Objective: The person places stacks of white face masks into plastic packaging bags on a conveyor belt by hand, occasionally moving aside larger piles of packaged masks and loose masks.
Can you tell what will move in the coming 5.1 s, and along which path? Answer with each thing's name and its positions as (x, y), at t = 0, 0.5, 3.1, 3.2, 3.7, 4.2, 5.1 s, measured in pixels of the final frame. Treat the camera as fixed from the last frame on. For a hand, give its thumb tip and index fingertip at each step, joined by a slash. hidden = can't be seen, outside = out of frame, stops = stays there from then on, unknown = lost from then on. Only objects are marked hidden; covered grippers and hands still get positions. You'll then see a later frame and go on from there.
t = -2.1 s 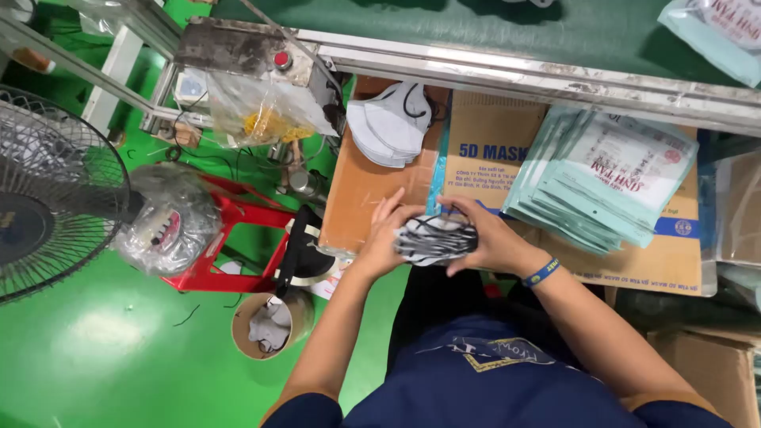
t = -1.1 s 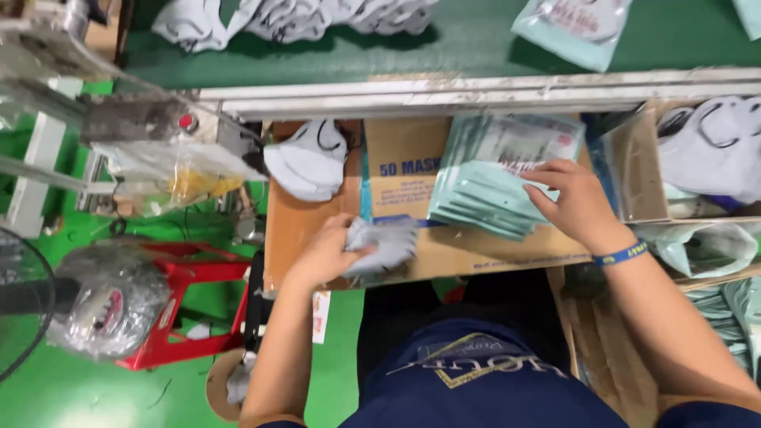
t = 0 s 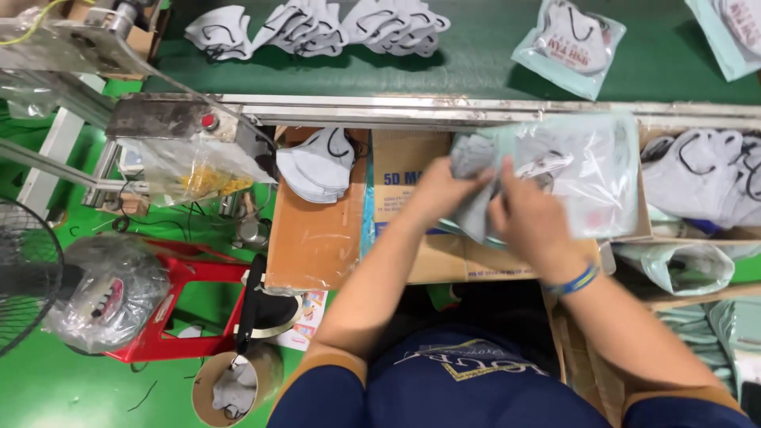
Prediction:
stack of white face masks: (499, 184) (512, 190) (715, 16) stops
stack of white face masks: (396, 27) (396, 27) (391, 26) (404, 50) (399, 36) (445, 164) (380, 252)
mint-green plastic mask bag: (565, 176) (546, 181) (677, 35) stops
left hand: (490, 177)/(484, 168) (494, 216)/(506, 206) (396, 65)/(400, 17) (403, 80)/(413, 41) (409, 36)/(414, 25) (446, 214)/(415, 154) (381, 274)/(367, 217)
right hand: (498, 197)/(503, 165) (503, 235)/(509, 194) (608, 27)/(606, 1) (556, 42)/(553, 13) (453, 78)/(453, 64) (458, 198)/(457, 182) (400, 266)/(388, 223)

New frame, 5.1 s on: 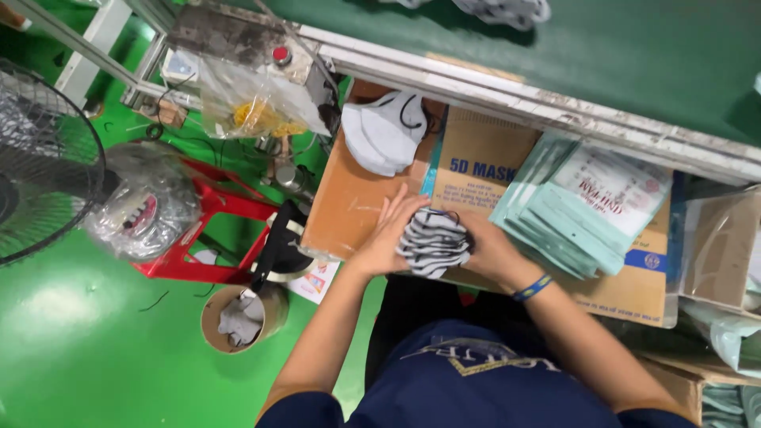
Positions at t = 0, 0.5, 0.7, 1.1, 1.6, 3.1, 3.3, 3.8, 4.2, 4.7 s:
stack of white face masks: (434, 241) (455, 244) (468, 238) (467, 248) (538, 259) hidden (547, 303) (617, 295) outside outside
stack of white face masks: (505, 11) (505, 11) (505, 11) (505, 11) (505, 11) (505, 11) (505, 11) (505, 11) (505, 11) outside
mint-green plastic mask bag: (601, 202) (601, 202) (601, 202) (604, 188) (606, 181) (551, 289) (551, 290) (620, 282) outside outside
left hand: (426, 262)/(426, 201) (440, 258)/(434, 223) (469, 287)/(462, 215) (472, 254)/(494, 218) (544, 262)/(549, 241) (552, 312)/(557, 291) (550, 305)/(544, 294) (605, 278)/(585, 264) (610, 130)/(613, 92) outside
right hand: (447, 259)/(445, 211) (456, 251)/(450, 230) (470, 268)/(471, 248) (592, 214)/(596, 203) (584, 201)/(598, 189) (561, 289)/(555, 277) (575, 276)/(575, 271) (707, 261)/(703, 250) outside (648, 93)/(663, 65)

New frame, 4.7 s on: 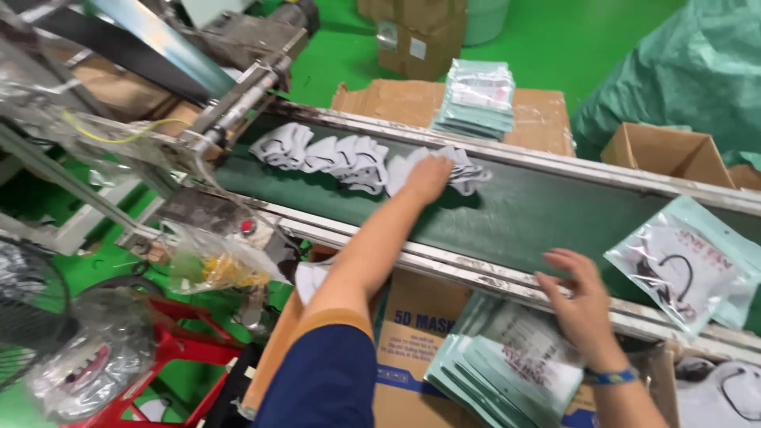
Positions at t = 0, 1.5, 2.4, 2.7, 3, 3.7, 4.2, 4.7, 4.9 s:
stack of white face masks: (442, 172) (367, 411) outside outside outside outside outside (477, 363) (494, 366)
mint-green plastic mask bag: (527, 363) (527, 363) (529, 350) (492, 350) (505, 348) (500, 350) (502, 339) (531, 391) (509, 358)
left hand: (445, 177)/(451, 169) (359, 404)/(354, 371) (428, 427)/(441, 395) outside/(462, 413) outside/(462, 418) outside/(465, 417) (428, 418)/(457, 393) (456, 367)/(462, 354) (457, 384)/(467, 372)
right hand: (543, 277)/(550, 256) (372, 409)/(374, 368) (510, 394)/(513, 388) (478, 382)/(481, 375) (483, 385)/(488, 383) (506, 358)/(509, 357) (485, 351)/(470, 344) (456, 385)/(467, 349) (465, 403)/(469, 365)

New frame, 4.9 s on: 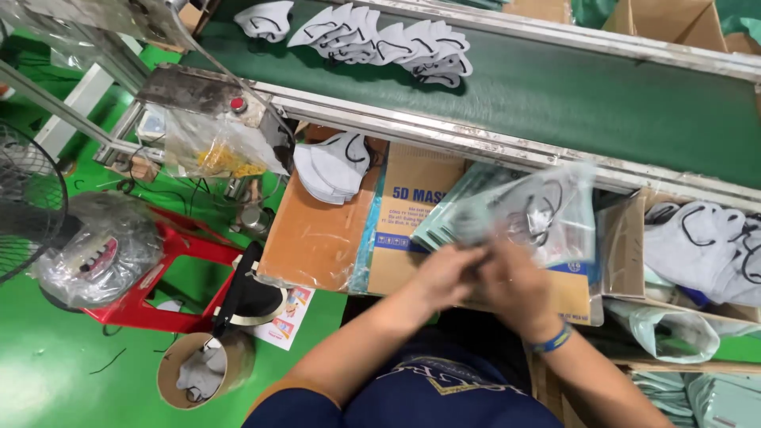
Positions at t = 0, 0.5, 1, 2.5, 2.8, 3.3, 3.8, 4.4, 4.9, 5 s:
stack of white face masks: (523, 224) (535, 337) (541, 290) hidden hidden hidden hidden hidden hidden hidden
stack of white face masks: (426, 52) (426, 52) (426, 52) (366, 248) (378, 276) (380, 266) (396, 255) (486, 292) (482, 293) (483, 278)
mint-green plastic mask bag: (535, 218) (538, 321) (543, 269) hidden hidden hidden hidden (722, 121) stops
mint-green plastic mask bag: hidden (520, 215) (520, 215) (520, 215) (520, 215) (520, 215) (520, 215) (521, 215) (529, 215) (536, 217)
left hand: (482, 251)/(491, 241) (510, 291)/(508, 271) (516, 241)/(511, 214) (365, 279)/(344, 215) (367, 272)/(359, 242) (366, 277)/(358, 244) (371, 313)/(368, 243) (476, 289)/(497, 248) (479, 284)/(491, 246) (473, 267)/(482, 245)
right hand: (497, 258)/(502, 222) (528, 289)/(527, 281) (588, 234)/(593, 237) (375, 278)/(374, 243) (383, 289)/(377, 249) (384, 290)/(389, 256) (394, 289)/(389, 273) (497, 254)/(506, 250) (509, 222)/(504, 207) (513, 216)/(503, 206)

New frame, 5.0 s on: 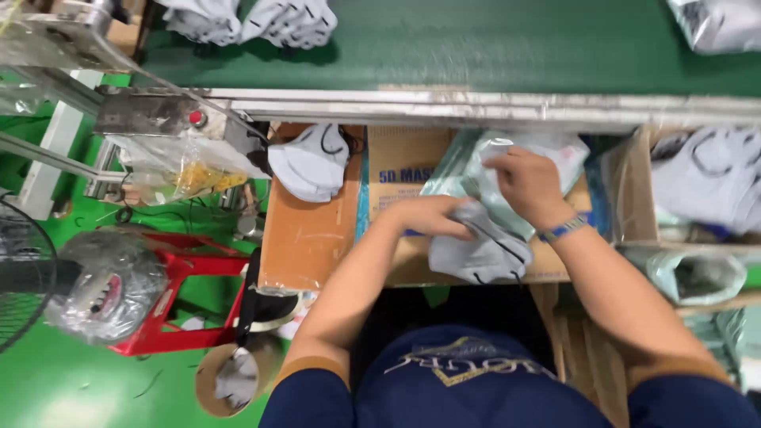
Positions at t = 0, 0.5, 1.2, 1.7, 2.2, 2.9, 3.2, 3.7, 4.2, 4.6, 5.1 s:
stack of white face masks: (479, 246) (475, 182) (496, 275) (499, 285) (692, 11) stops
stack of white face masks: (289, 23) (289, 23) (289, 23) (289, 23) (390, 22) (416, 152) (349, 217) (359, 261) (391, 254) (364, 255) (487, 258)
mint-green plastic mask bag: (527, 172) (540, 162) (493, 265) (502, 277) (700, 21) stops
mint-green plastic mask bag: hidden hidden (512, 177) (512, 177) (512, 177) (512, 177) (512, 177) (512, 177) (512, 177) (512, 177) (527, 166)
left hand: (465, 239)/(474, 212) (461, 174)/(468, 170) (489, 281)/(484, 269) (484, 244)/(469, 238) (392, 61)/(395, 12) (390, 170)/(354, 105) (359, 248)/(349, 198) (350, 261)/(337, 235) (368, 300)/(359, 235) (364, 253)/(353, 237) (481, 261)/(483, 233)
right hand: (500, 176)/(489, 168) (475, 191)/(477, 156) (508, 266)/(494, 250) (540, 232)/(522, 228) unknown

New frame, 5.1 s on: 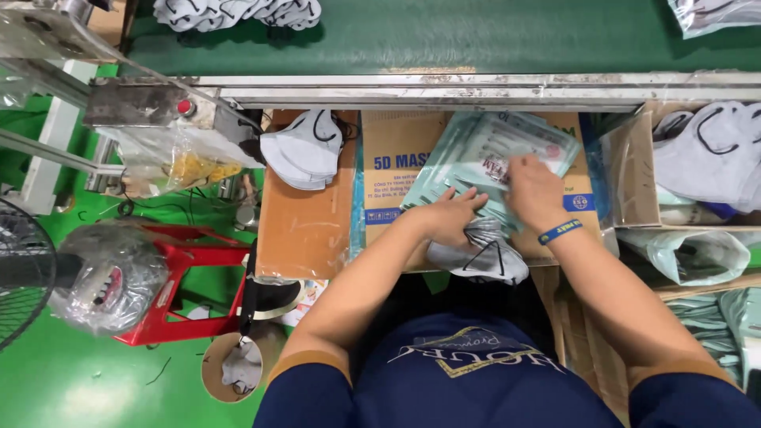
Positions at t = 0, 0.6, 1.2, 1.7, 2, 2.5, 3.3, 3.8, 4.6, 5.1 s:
stack of white face masks: (479, 253) (437, 226) (478, 180) (498, 245) (510, 315) (511, 296) (662, 37) stops
stack of white face masks: (285, 12) (285, 12) (285, 12) (285, 12) (285, 12) (285, 12) (362, 17) (440, 44) (447, 37) (440, 52)
mint-green plastic mask bag: (517, 160) (502, 153) (533, 176) (520, 238) (508, 292) (516, 271) (665, 27) stops
left hand: (473, 256)/(475, 228) (397, 230)/(428, 190) (468, 191)/(468, 173) (480, 281)/(492, 270) (501, 295)/(506, 298) (485, 288)/(484, 259) (382, 56)/outside (452, 36)/(434, 47) (449, 86)/(447, 18) (435, 94)/(429, 37)
right hand: (505, 189)/(505, 175) (503, 171)/(485, 158) (470, 210)/(475, 167) (460, 279)/(446, 241) (506, 287)/(497, 260) (527, 256)/(520, 239) (677, 58)/(688, 41) (430, 65)/(432, 42) (445, 61)/(459, 30) (450, 86)/(453, 56)

